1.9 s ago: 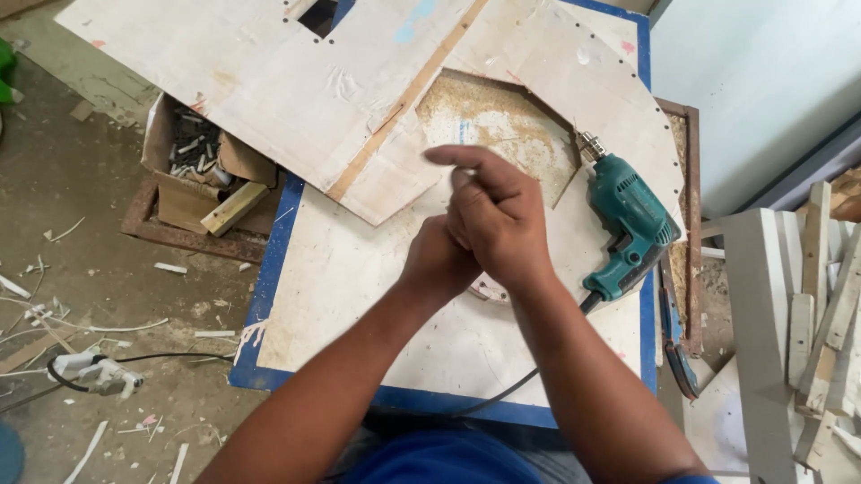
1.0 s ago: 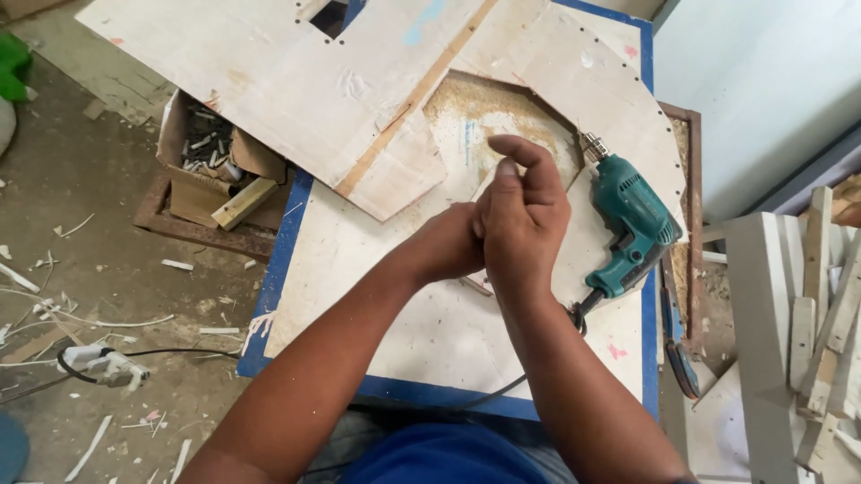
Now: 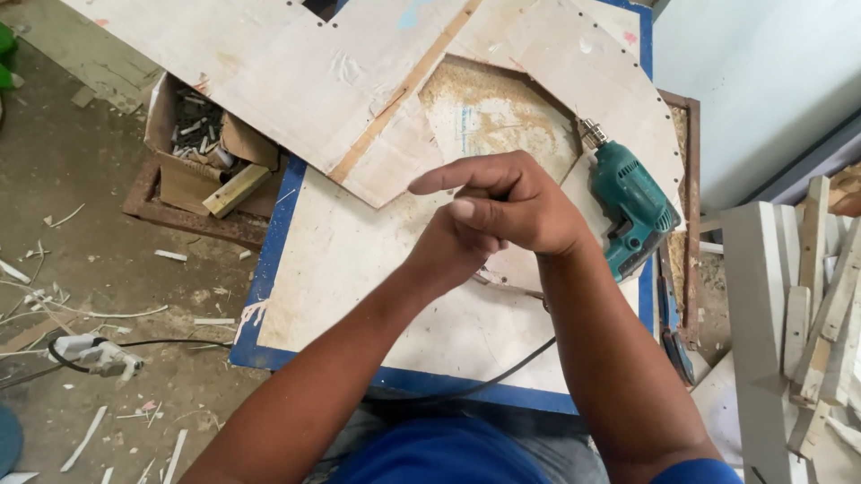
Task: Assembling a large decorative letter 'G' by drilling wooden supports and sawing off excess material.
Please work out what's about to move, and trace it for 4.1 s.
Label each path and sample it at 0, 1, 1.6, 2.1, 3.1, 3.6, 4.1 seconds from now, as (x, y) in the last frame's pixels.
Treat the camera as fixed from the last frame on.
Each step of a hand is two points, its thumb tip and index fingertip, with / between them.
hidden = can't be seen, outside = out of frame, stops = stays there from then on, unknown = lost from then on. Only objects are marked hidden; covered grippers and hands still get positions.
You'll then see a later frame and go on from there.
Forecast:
large plywood letter G with gold glitter side: (386, 63) (386, 63) (386, 63) (386, 63) (400, 55) (402, 50) (407, 52)
teal corded electric drill: (634, 196) (634, 196) (634, 196) (634, 196) (643, 197) (746, 239) (610, 363)
green-handled screwdriver: hidden hidden (519, 258) (742, 293) hidden hidden (675, 309)
left hand: (511, 234)/(513, 249) (476, 231)/(474, 245) (502, 265)/(506, 266) (460, 237)/(438, 188) (461, 263)/(455, 200) (484, 226)/(492, 217) (512, 203)/(526, 222)
right hand: (456, 204)/(420, 185) (440, 177)/(410, 157) (483, 258)/(492, 209) (751, 316)/(764, 301) (603, 228)/(634, 227) (703, 310)/(703, 286) (618, 427)/(642, 357)

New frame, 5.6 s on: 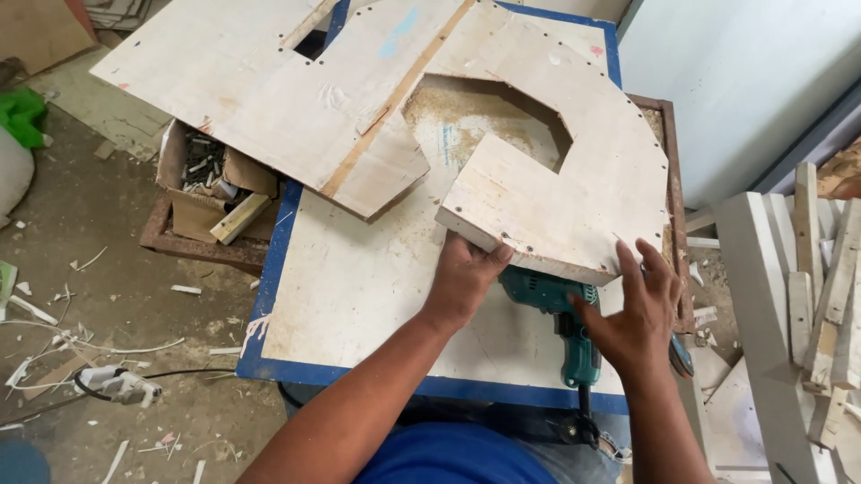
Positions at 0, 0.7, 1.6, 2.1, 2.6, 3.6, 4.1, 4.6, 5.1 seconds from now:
large plywood letter G with gold glitter side: (377, 78) (384, 64) (658, 133) (649, 114) (619, 129) (533, 90) (451, 13) (456, 100) (458, 100)
left hand: (513, 246)/(494, 204) (320, 138)/(338, 134) outside outside outside outside (315, 18)/(297, 34) (335, 122)/(291, 124) (520, 397)/(565, 357)
right hand: (574, 295)/(617, 248) (611, 220)/(628, 192) unknown

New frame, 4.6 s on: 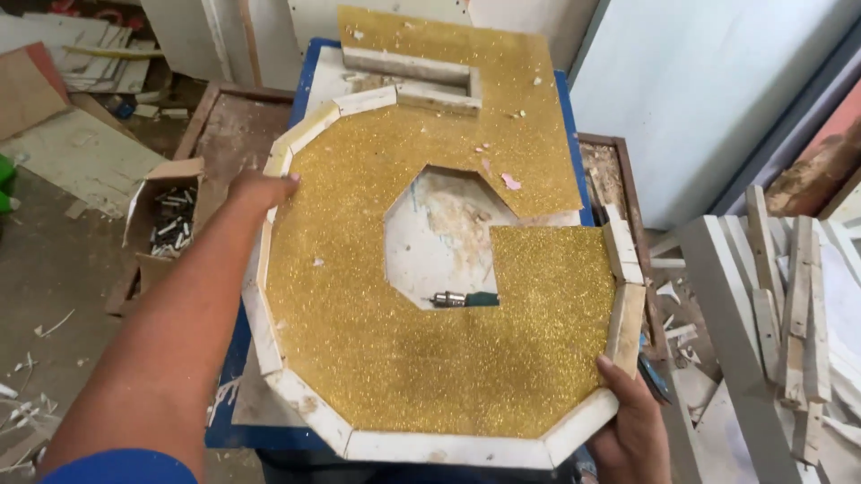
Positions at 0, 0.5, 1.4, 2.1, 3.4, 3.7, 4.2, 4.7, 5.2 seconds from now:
teal corded electric drill: (482, 298) (482, 298) hidden (703, 386) (603, 348) (597, 350) stops
left hand: (300, 179)/(257, 183) (492, 447)/(532, 402) (437, 434)/(511, 396) (430, 458)/(475, 426) (448, 449)/(458, 419) (446, 452)/(454, 422) (418, 444)/(411, 409) (310, 358)/(276, 320) (297, 359)/(289, 326)
right hand: (597, 360)/(601, 352) (604, 349)/(575, 333) (551, 430)/(525, 407) (706, 443)/(669, 402) (603, 415)/(614, 365) (584, 426)/(615, 370) (592, 408)/(622, 367) (590, 397)/(624, 364) (589, 396)/(623, 365)

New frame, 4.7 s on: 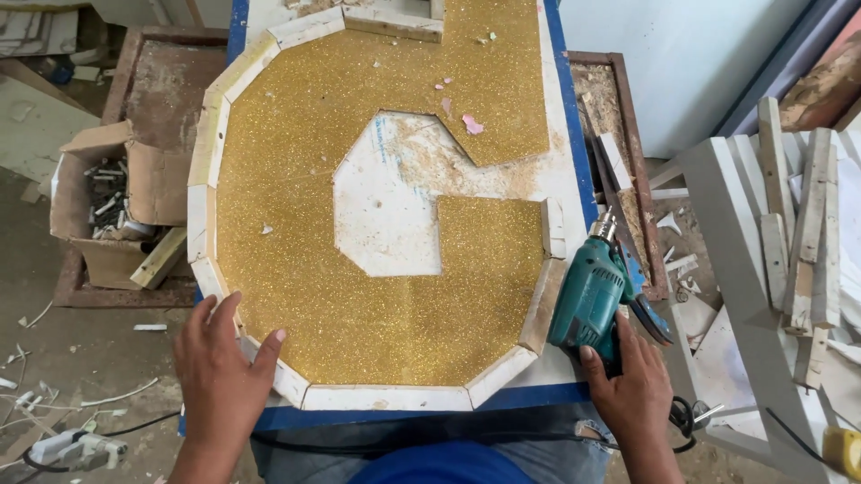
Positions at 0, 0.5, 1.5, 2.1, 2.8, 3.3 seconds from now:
left hand: (280, 336)/(237, 299) (266, 338)/(253, 303) (266, 338)/(263, 311) stops
right hand: (586, 349)/(623, 310) (586, 347)/(622, 311) (586, 346)/(623, 309) (586, 347)/(623, 309) (594, 346)/(626, 311) (542, 204)/(544, 205)

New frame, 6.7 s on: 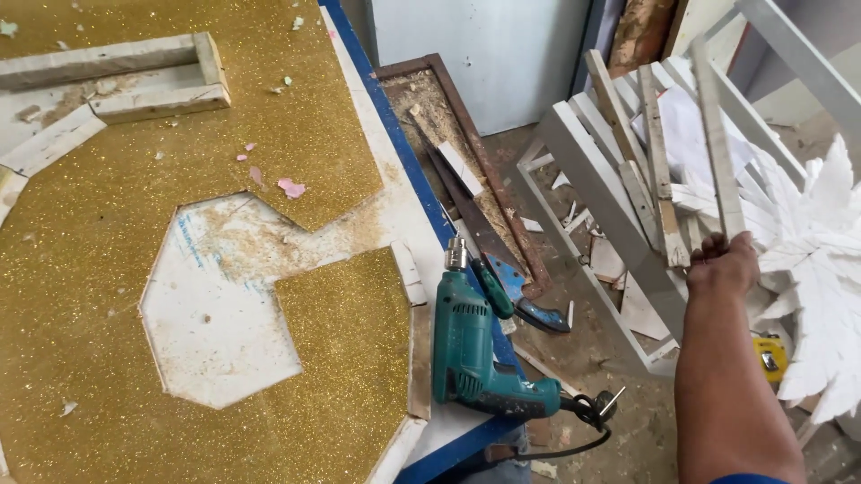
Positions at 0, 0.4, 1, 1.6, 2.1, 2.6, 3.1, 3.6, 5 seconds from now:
long wooden strip: (717, 148) (655, 111) (206, 331) (208, 349) (199, 358) (176, 324) (180, 343) (222, 426) (221, 385)
right hand: (747, 232)/(734, 237) (704, 273)/(676, 257) (419, 451)/(423, 408) outside/(364, 437) outside/(359, 455) (391, 426)/(384, 389) (402, 344)/(406, 303) (432, 322)/(437, 328) (480, 430)/(470, 422)

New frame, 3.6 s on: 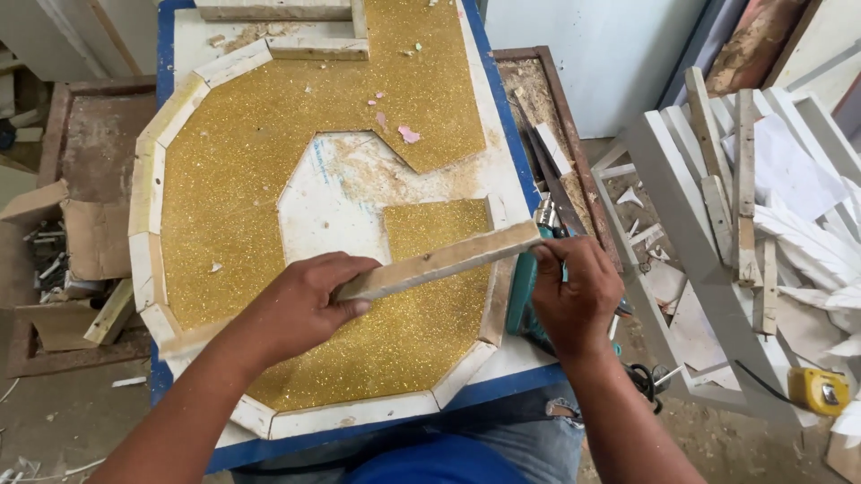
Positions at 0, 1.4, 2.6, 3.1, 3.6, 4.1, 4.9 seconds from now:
long wooden strip: (357, 288) (347, 266) (306, 200) (316, 226) (298, 264) (290, 274) (275, 273)
left hand: (360, 302)/(376, 266) (341, 258)/(335, 234) (279, 222)/(275, 178) (309, 220)/(325, 193) (305, 230)/(304, 229) (343, 281)/(340, 250) (307, 261)/(315, 260)
right hand: (539, 241)/(540, 250) (548, 358)/(541, 350) (533, 365)/(524, 339) (546, 351)/(524, 316) (499, 355)/(506, 314) (526, 306)/(532, 270) (500, 300)/(511, 268)

